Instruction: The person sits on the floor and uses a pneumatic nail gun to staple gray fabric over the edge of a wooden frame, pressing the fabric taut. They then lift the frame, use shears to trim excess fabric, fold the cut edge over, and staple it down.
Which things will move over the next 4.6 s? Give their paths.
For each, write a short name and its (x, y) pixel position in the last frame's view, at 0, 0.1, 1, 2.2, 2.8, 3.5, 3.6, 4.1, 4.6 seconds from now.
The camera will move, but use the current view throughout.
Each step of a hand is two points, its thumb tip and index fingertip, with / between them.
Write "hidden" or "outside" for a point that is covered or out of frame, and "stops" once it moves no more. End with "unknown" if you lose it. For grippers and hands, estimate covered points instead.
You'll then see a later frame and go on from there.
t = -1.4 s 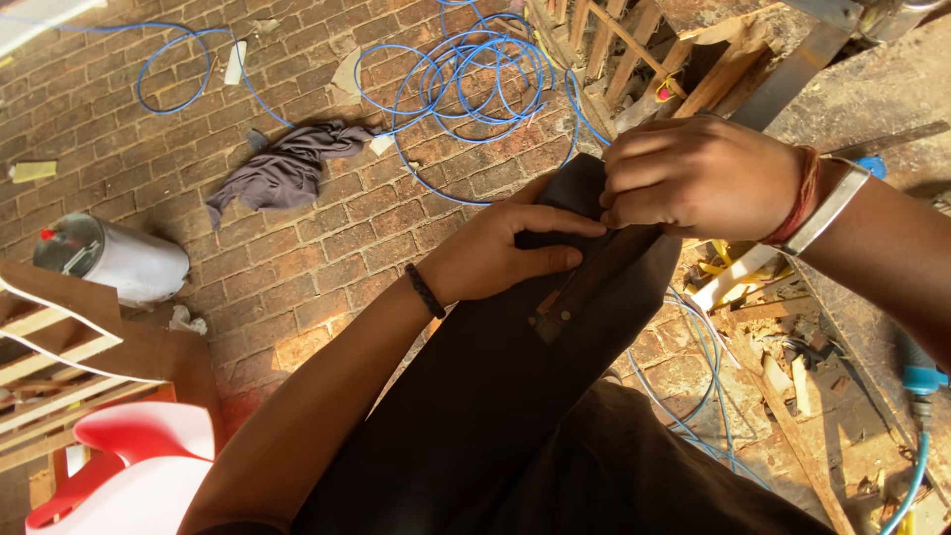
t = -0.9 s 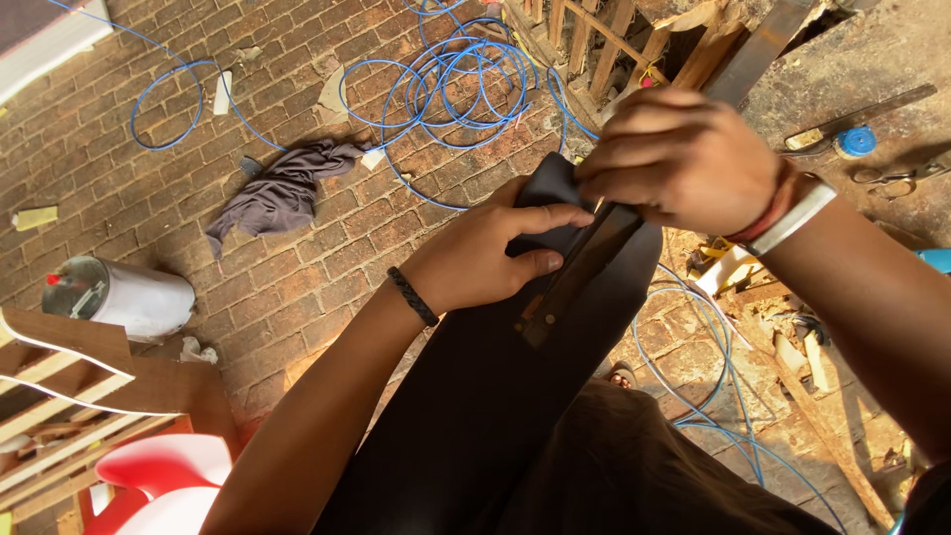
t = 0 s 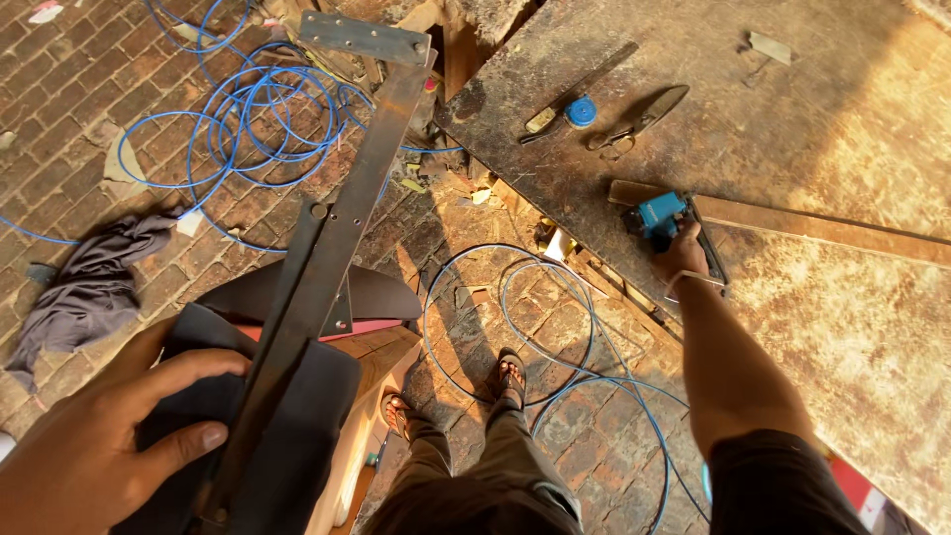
blue pneumatic nail gun: (672, 227) (655, 227) (495, 307) (403, 414) (393, 442) (455, 426) (513, 427) (557, 367) (436, 289)
wooden frame covered in dark gray fabric, with metal bracket: (253, 446) (247, 449) (356, 460) (326, 523) (326, 529) outside (314, 534) (308, 467) (221, 530)
left hand: (224, 433)/(243, 366) (232, 421)/(249, 354) (397, 353)/(409, 280) (351, 428)/(341, 316) (361, 451)/(348, 307) (354, 483)/(341, 319) (343, 471)/(323, 318) (326, 297)/(338, 260) (287, 292)/(260, 267)
right hand: (641, 242)/(682, 213) (634, 250)/(667, 225) (499, 335)/(548, 329) (395, 435)/(472, 455) (403, 482)/(453, 493) (453, 490)/(502, 466) (483, 490)/(499, 415) (552, 394)/(547, 362) (440, 320)/(420, 320)

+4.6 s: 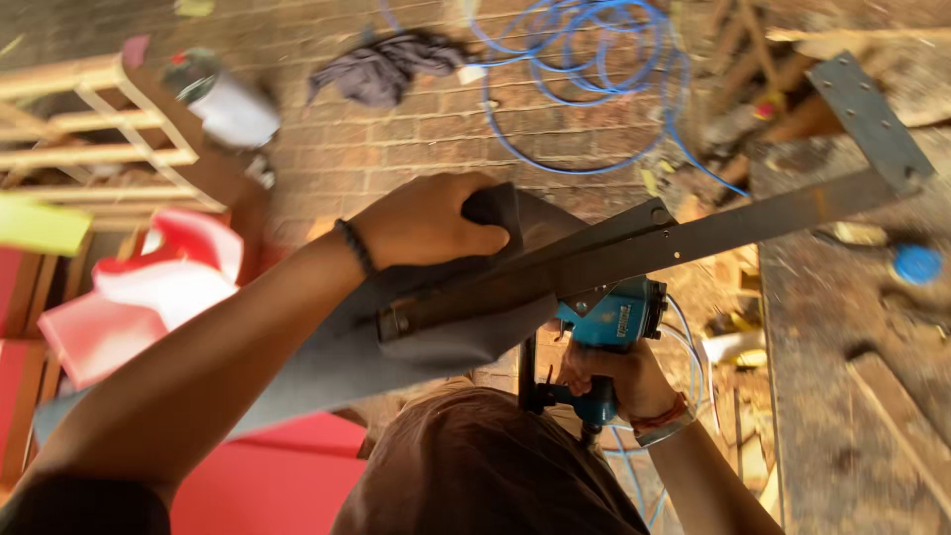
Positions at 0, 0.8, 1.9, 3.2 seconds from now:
blue pneumatic nail gun: (602, 342) (540, 286) (774, 345) (624, 361)
wooden frame covered in dark gray fabric, with metal bracket: (334, 349) (310, 299) (363, 256) (247, 289)
left hand: (503, 243)/(501, 200) (445, 211)/(437, 189) (419, 154)/(415, 126) (426, 276)/(414, 247)
right hand: (577, 360)/(563, 341) (525, 289)/(518, 285) (744, 358)/(790, 329) (467, 261)/(453, 229)

